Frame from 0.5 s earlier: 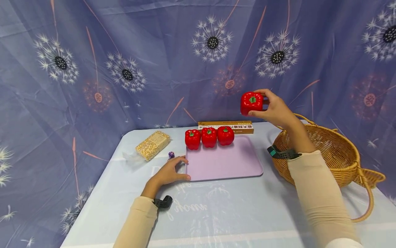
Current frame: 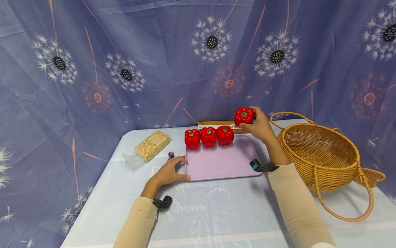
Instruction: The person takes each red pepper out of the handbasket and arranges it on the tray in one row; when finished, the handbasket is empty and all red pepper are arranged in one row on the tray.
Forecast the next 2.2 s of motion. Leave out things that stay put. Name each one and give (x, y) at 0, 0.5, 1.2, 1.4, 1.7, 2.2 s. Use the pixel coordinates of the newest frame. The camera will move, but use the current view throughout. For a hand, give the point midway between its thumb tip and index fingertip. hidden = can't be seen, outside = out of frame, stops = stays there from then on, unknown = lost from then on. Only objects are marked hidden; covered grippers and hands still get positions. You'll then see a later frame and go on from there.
red bell pepper: (244, 117) (243, 130) stops
right hand: (246, 116) (245, 128) (247, 130) (248, 129) (250, 130) (253, 127)

